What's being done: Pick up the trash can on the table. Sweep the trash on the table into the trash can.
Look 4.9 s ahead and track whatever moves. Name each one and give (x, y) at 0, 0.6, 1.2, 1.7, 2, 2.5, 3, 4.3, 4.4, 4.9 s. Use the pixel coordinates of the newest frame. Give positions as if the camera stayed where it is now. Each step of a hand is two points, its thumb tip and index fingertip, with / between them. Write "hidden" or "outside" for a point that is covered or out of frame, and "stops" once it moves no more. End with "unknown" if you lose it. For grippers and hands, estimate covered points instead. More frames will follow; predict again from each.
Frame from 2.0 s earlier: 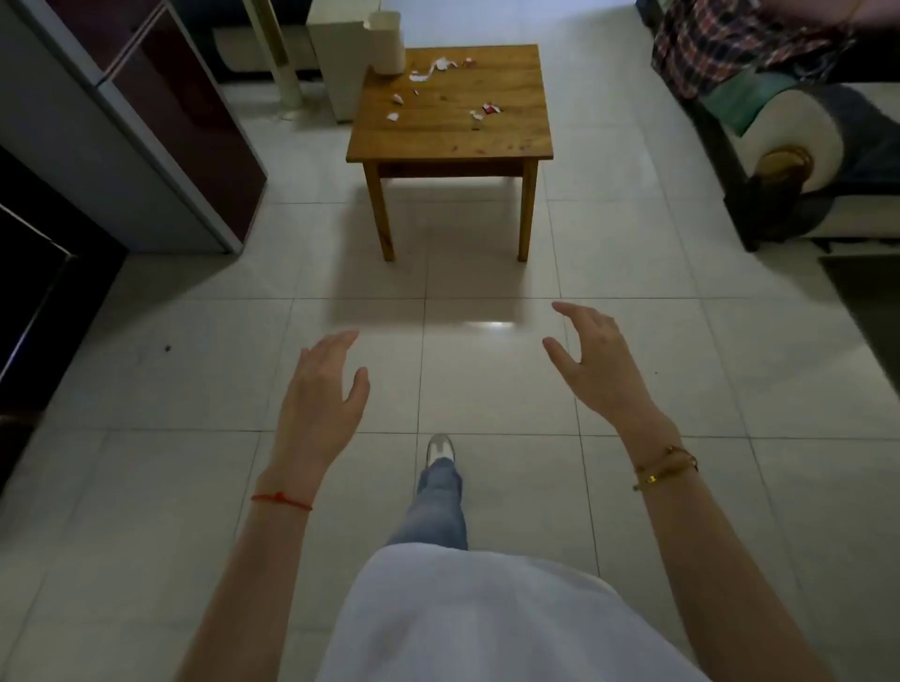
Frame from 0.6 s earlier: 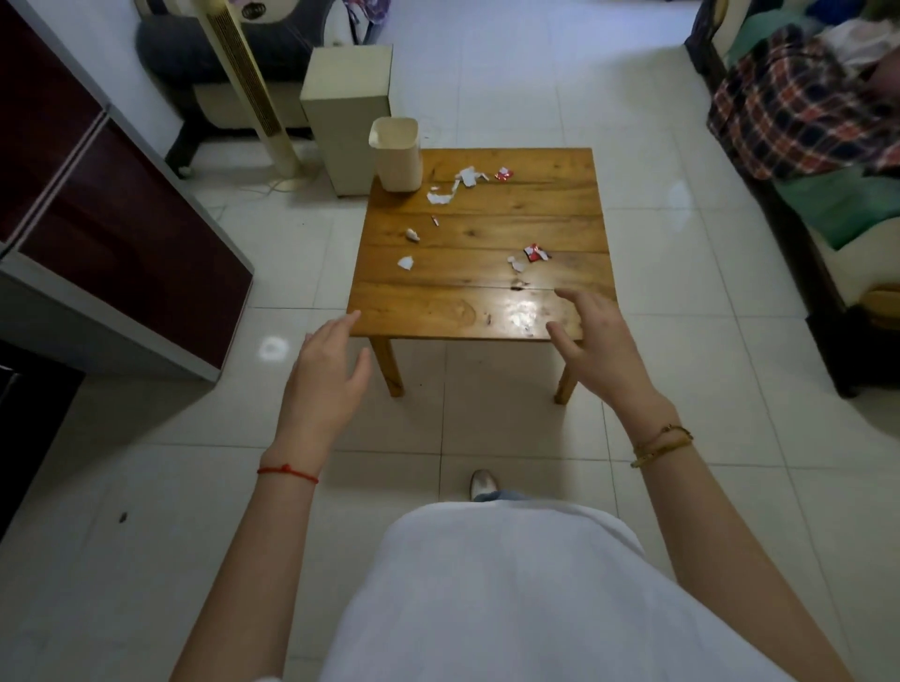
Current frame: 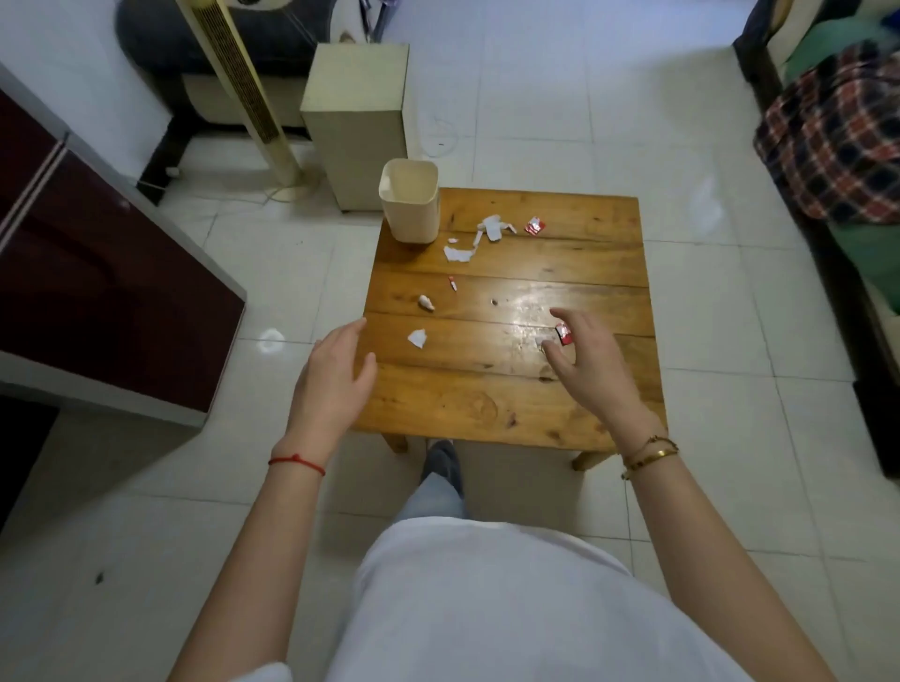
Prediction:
small cream trash can: (409, 200) (409, 200) (411, 201) (417, 208) (439, 247) (521, 379) (563, 459) (544, 481) (541, 484) (546, 478)
red and white wrapper: (564, 335) (564, 335) (564, 335) (564, 335) (564, 335) (564, 335) (564, 335) (538, 434) (535, 460) (547, 471)
small torn white paper scrap: (544, 354) (544, 354) (544, 354) (544, 354) (544, 354) (544, 354) (544, 354) (544, 354) (544, 354) (533, 373)
left hand: (373, 350)/(363, 315) (373, 171)/(363, 160) (392, 198)/(386, 204) (386, 203)/(391, 215) (405, 242)/(413, 253) (490, 380)/(497, 395) (532, 470)/(542, 483) (520, 496)/(530, 501) (521, 495)/(531, 500) (517, 492)/(531, 493)
right hand: (546, 340)/(553, 311) (489, 191)/(498, 176) (483, 206)/(488, 195) (491, 228)/(498, 219) (519, 257)/(526, 243) (592, 336)/(591, 314) (599, 372)/(597, 349) (563, 458)/(547, 436) (563, 480)/(545, 461) (544, 386)/(539, 363)

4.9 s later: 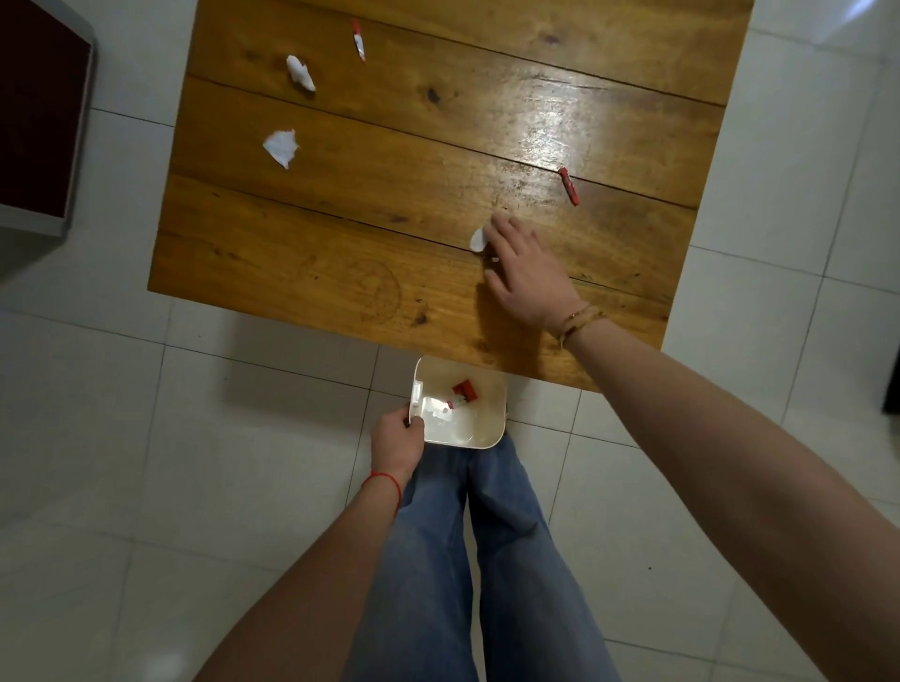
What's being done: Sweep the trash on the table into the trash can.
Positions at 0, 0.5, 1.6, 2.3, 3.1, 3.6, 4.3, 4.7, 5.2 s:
small cream trash can: (460, 402) (467, 405) (461, 418) (557, 419) outside outside outside outside outside
red and white wrapper: (464, 392) (474, 393) (470, 413) (558, 416) outside outside outside outside (815, 7)
thin red wrapper strip: (568, 186) (568, 186) (433, 417) (478, 369) (788, 320) (828, 218) (787, 100) (784, 108) (738, 124)
left hand: (411, 418)/(424, 431) (422, 420)/(432, 433) (414, 437)/(422, 454) (475, 420)/(485, 430) outside outside outside outside (838, 63)/(880, 25)
right hand: (485, 269)/(489, 224) (490, 364)/(476, 325) (490, 414)/(485, 376) (691, 438)/(704, 383) outside outside outside outside outside

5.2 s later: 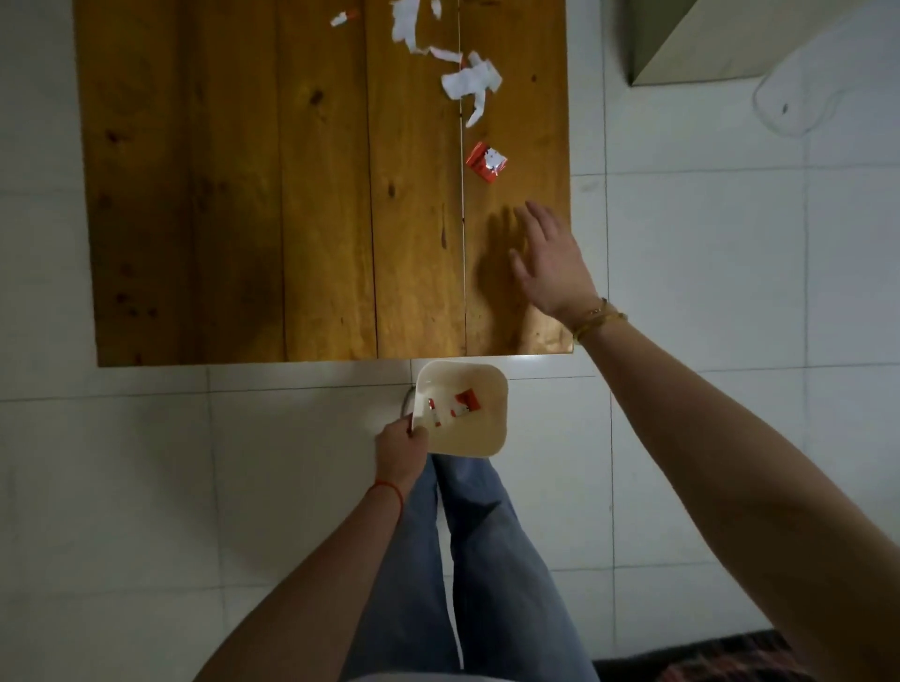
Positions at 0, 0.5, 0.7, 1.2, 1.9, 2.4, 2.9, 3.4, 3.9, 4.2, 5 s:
small cream trash can: (461, 408) (460, 402) (459, 402) (447, 412) (499, 434) (727, 374) outside outside outside outside (641, 55)
red and white wrapper: (465, 402) (461, 391) (460, 394) (456, 410) (514, 441) (744, 384) outside outside outside outside (638, 49)
thin red wrapper strip: (433, 411) (434, 399) (430, 402) (427, 415) (458, 434) (685, 368) outside (890, 64) outside outside (650, 80)
red and silver wrapper: (487, 162) (476, 161) (455, 249) (454, 429) (490, 454) (681, 397) outside (878, 105) outside outside (650, 67)
left hand: (415, 430)/(425, 440) (417, 424)/(424, 431) (414, 423)/(424, 431) (408, 436)/(421, 440) (432, 434)/(441, 444) (656, 360)/(655, 379) outside/(898, 289) (883, 51)/(843, 75) outside outside (666, 106)/(684, 88)
right hand: (511, 250)/(522, 207) (475, 210)/(479, 166) (465, 295)/(459, 256) (467, 427)/(463, 397) (601, 471)/(619, 425) (899, 428)/outside outside outside outside outside outside/(500, 0)

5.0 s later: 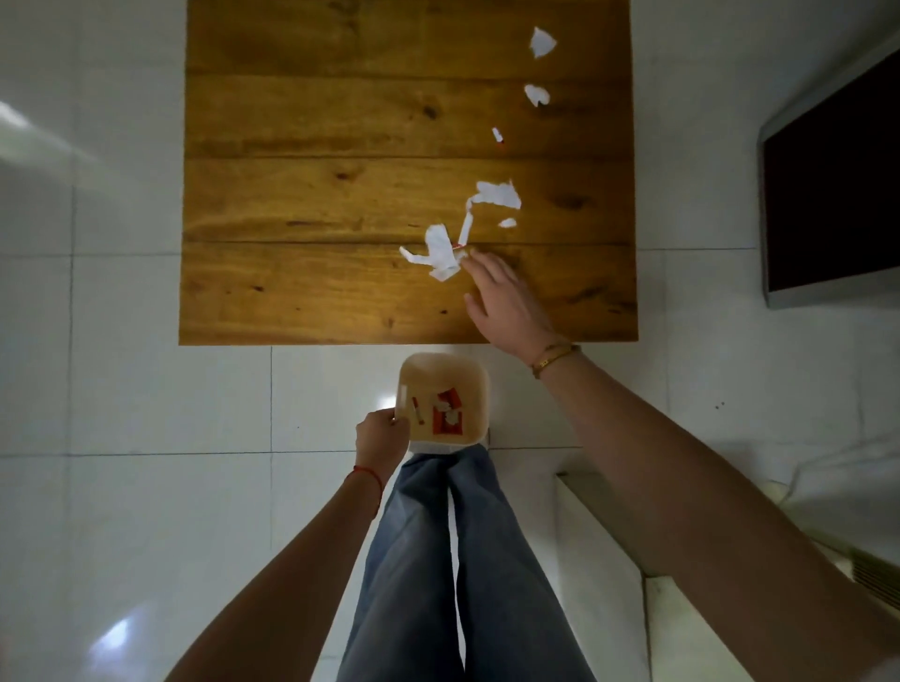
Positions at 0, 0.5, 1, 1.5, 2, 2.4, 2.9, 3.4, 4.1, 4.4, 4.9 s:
small cream trash can: (443, 402) (446, 384) (453, 383) (453, 383) (443, 405) (462, 421) (563, 404) (865, 315) outside outside outside
red and white wrapper: (449, 399) (452, 377) hidden hidden hidden hidden hidden hidden hidden hidden hidden
thin red wrapper strip: (418, 411) (424, 390) (433, 385) (431, 383) hidden hidden hidden hidden hidden hidden hidden
red and silver wrapper: (447, 420) (453, 396) hidden hidden hidden hidden hidden hidden hidden hidden hidden
large torn white paper piece: (440, 253) (431, 283) hidden hidden hidden hidden hidden hidden hidden hidden hidden
white paper scrap with tail: (496, 194) (496, 194) (496, 194) (459, 251) hidden hidden hidden hidden hidden hidden hidden
left hand: (394, 427)/(402, 439) (406, 404)/(420, 413) (413, 402)/(426, 412) (412, 403)/(424, 414) (407, 435)/(412, 445) (408, 438)/(418, 463) (487, 405)/(499, 439) (775, 315)/(788, 342) outside outside/(884, 6) outside/(805, 4)
right hand: (470, 291)/(466, 254) (448, 318)/(436, 291) (494, 258)/(492, 219) (447, 297)/(441, 261) (457, 409)/(450, 382) (507, 420)/(510, 380) (659, 437)/(669, 401) outside outside outside outside

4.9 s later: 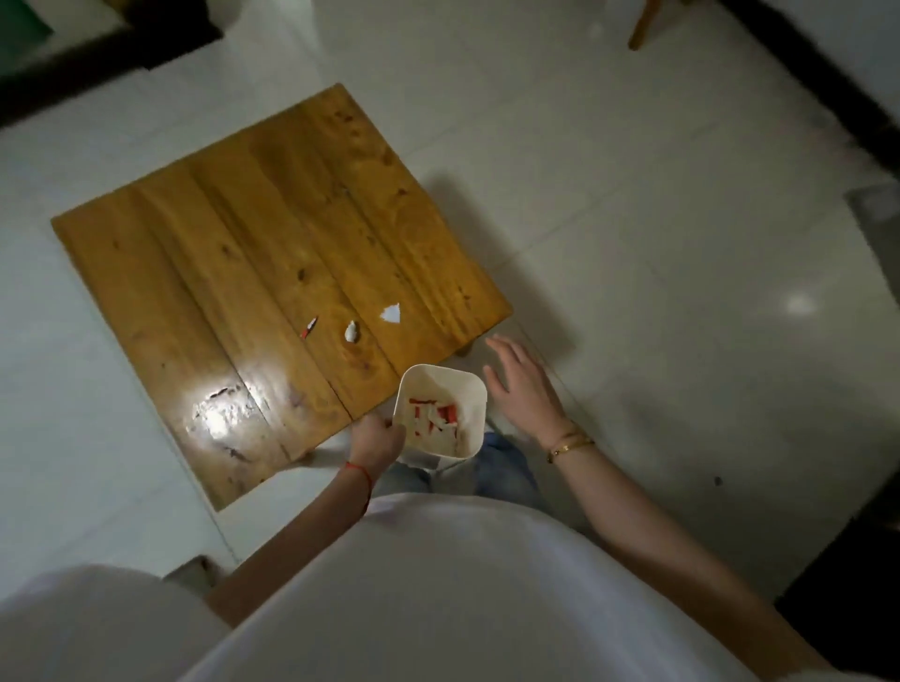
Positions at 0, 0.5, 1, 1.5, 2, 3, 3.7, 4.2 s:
small cream trash can: (440, 415) (444, 403) (435, 411) (421, 411) (420, 407) (408, 410) (408, 404) (374, 340)
flat white paper scrap: (391, 314) (391, 314) (389, 311) (425, 420) hidden hidden hidden hidden
small red and white strip: (309, 326) (309, 326) (309, 326) (309, 326) (309, 326) (342, 374) (431, 405) (405, 346)
left hand: (396, 429)/(400, 441) (422, 441)/(431, 450) (420, 445)/(430, 447) (409, 432)/(421, 439) (402, 435)/(415, 437) (392, 439)/(406, 438) (400, 444)/(413, 451) (357, 386)/(368, 387)
right hand: (486, 366)/(488, 337) (439, 329)/(425, 308) (402, 324)/(388, 304) (433, 406)/(410, 400) (367, 348)/(348, 333) (364, 378)/(340, 364) (427, 369)/(409, 350) (422, 305)/(407, 283)

